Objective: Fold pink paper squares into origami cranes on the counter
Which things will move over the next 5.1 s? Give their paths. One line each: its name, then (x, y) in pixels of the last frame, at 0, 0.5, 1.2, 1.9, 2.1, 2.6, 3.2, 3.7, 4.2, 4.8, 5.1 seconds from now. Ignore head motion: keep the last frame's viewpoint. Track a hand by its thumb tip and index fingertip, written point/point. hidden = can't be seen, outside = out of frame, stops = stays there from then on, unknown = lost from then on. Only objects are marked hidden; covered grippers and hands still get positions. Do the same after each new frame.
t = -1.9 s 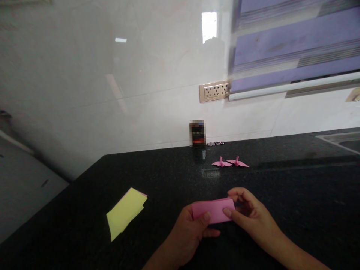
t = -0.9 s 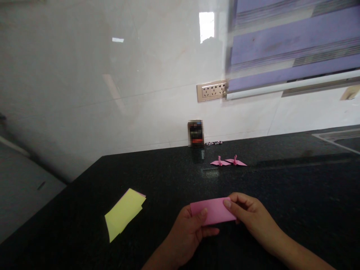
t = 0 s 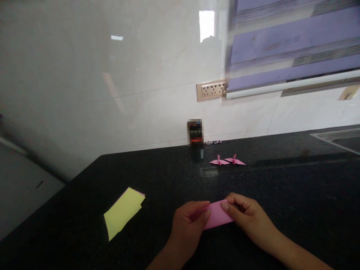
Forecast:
pink paper sheet: (213, 215) (213, 215) (214, 221) (216, 219) (216, 218) (216, 218) (217, 219) (217, 220) (217, 217) (217, 224) (218, 225)
left hand: (210, 212)/(212, 205) (209, 214)/(208, 203) (209, 212)/(212, 218) (213, 218)/(213, 206) (213, 217)/(214, 208) (212, 217)/(213, 208) (212, 215)/(215, 211) (212, 214)/(217, 212) (210, 217)/(213, 204) (211, 216)/(215, 220) (211, 216)/(213, 225)
right hand: (223, 204)/(226, 214) (224, 203)/(226, 213) (223, 206)/(224, 216) (218, 211)/(219, 218) (218, 211)/(218, 218) (218, 210)/(219, 218) (218, 212)/(218, 217) (218, 210)/(219, 218) (220, 208)/(220, 214) (219, 213)/(221, 222) (218, 214)/(220, 216)

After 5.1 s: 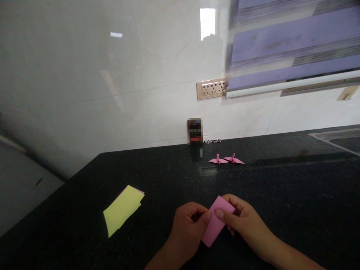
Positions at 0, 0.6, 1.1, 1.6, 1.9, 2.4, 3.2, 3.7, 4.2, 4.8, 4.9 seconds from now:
pink paper sheet: (216, 221) (216, 216) (218, 210) (215, 217) (216, 216) (214, 218) (205, 216) (205, 215) (209, 214) (206, 212) (206, 212)
left hand: (209, 212)/(211, 221) (208, 208)/(211, 215) (212, 209)/(214, 216) (219, 232)/(214, 209) (211, 220)/(218, 219) (204, 214)/(211, 218) (195, 200)/(198, 204) (190, 195)/(194, 206) (203, 212)/(207, 199) (207, 209)/(213, 201) (203, 204)/(213, 201)
right hand: (216, 210)/(218, 213) (216, 213)/(215, 217) (225, 198)/(226, 207) (225, 217)/(219, 221) (224, 224)/(215, 222) (225, 219)/(218, 222) (225, 215)/(226, 223) (222, 207)/(227, 218) (218, 214)/(219, 232) (215, 216)/(216, 238) (213, 218)/(215, 240)

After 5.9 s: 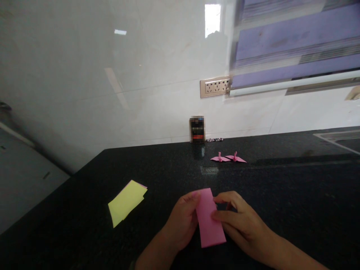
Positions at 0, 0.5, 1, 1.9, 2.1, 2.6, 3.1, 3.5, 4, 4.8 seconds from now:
pink paper sheet: (209, 218) (212, 208) (212, 208) (214, 212) (214, 212) (215, 214) (216, 221) (210, 213) (209, 211) (213, 213)
left hand: (202, 195)/(211, 197) (204, 194)/(216, 195) (213, 204)/(221, 201) (215, 206)/(221, 204) (216, 207)/(222, 202) (215, 208)/(221, 206) (214, 211)/(216, 219) (208, 205)/(209, 213) stops
right hand: (226, 222)/(212, 218) (220, 208)/(225, 221) (220, 207)/(229, 221) (221, 202)/(220, 208) (221, 202)/(221, 209) (221, 202)/(223, 210) (219, 212)/(219, 219) (219, 214)/(221, 220) (218, 209)/(218, 214) (220, 210)/(223, 222)

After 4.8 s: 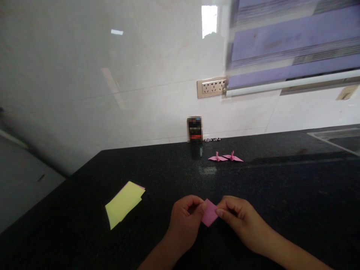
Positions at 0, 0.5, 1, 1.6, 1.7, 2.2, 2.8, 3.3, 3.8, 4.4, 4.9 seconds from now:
pink paper sheet: (209, 212) (211, 217) (221, 218) (221, 231) (220, 231) (214, 217) (216, 220) (213, 212) (216, 219) (212, 219) (213, 217)
left hand: (205, 203)/(206, 212) (207, 207)/(210, 217) (213, 218)/(216, 229) (213, 215)/(215, 231) (213, 215)/(216, 230) (209, 208)/(210, 220) (210, 210)/(211, 222) (206, 202)/(210, 216) (208, 204)/(214, 201) (208, 206)/(212, 208) (210, 210)/(212, 212)
right hand: (217, 209)/(219, 221) (217, 206)/(218, 213) (218, 201)/(220, 213) (215, 209)/(223, 222) (215, 208)/(225, 221) (218, 205)/(224, 217) (215, 205)/(216, 214) (218, 200)/(222, 213) (218, 203)/(222, 220) (219, 205)/(217, 214) (216, 204)/(215, 210)

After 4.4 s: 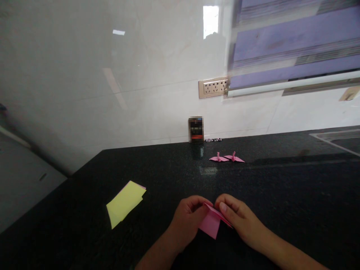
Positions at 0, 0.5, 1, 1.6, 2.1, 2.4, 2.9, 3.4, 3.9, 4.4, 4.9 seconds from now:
pink paper sheet: (214, 220) (214, 217) (212, 217) (211, 225) (207, 222) (206, 222) (206, 221) (204, 220) stops
left hand: (209, 206)/(214, 208) (212, 210)/(214, 213) (209, 207)/(210, 214) (212, 212)/(211, 214) (206, 208)/(209, 209) (206, 206)/(209, 209) (204, 206)/(208, 211) (204, 203)/(207, 207) stops
right hand: (221, 205)/(219, 215) (217, 204)/(217, 211) (216, 204)/(216, 210) (222, 211)/(210, 206) (222, 216)/(208, 212) (221, 216)/(208, 213) (221, 212)/(210, 207) (222, 216)/(209, 215) (219, 218)/(207, 217) (219, 220)/(207, 218) (220, 226)/(207, 223)

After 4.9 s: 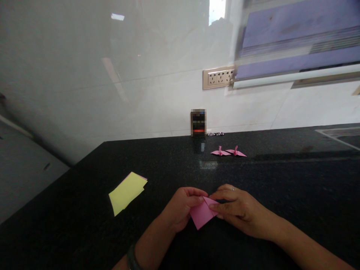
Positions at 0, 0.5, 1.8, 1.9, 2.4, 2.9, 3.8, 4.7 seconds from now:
pink paper sheet: (204, 211) (203, 211) (211, 201) (210, 203) (209, 210) (209, 219) (210, 226) (213, 221)
left hand: (206, 201)/(207, 196) (205, 197)/(207, 196) (209, 194)/(207, 197) (212, 199)/(207, 199) (210, 198)/(208, 207) (217, 212)/(213, 212) (217, 203)/(216, 209) (215, 203)/(208, 214)
right hand: (221, 216)/(208, 212) (220, 215)/(209, 210) (216, 198)/(219, 205) (215, 201)/(218, 207) (213, 205)/(214, 211) (214, 213)/(222, 225) (215, 219)/(227, 226) (217, 209)/(227, 217)

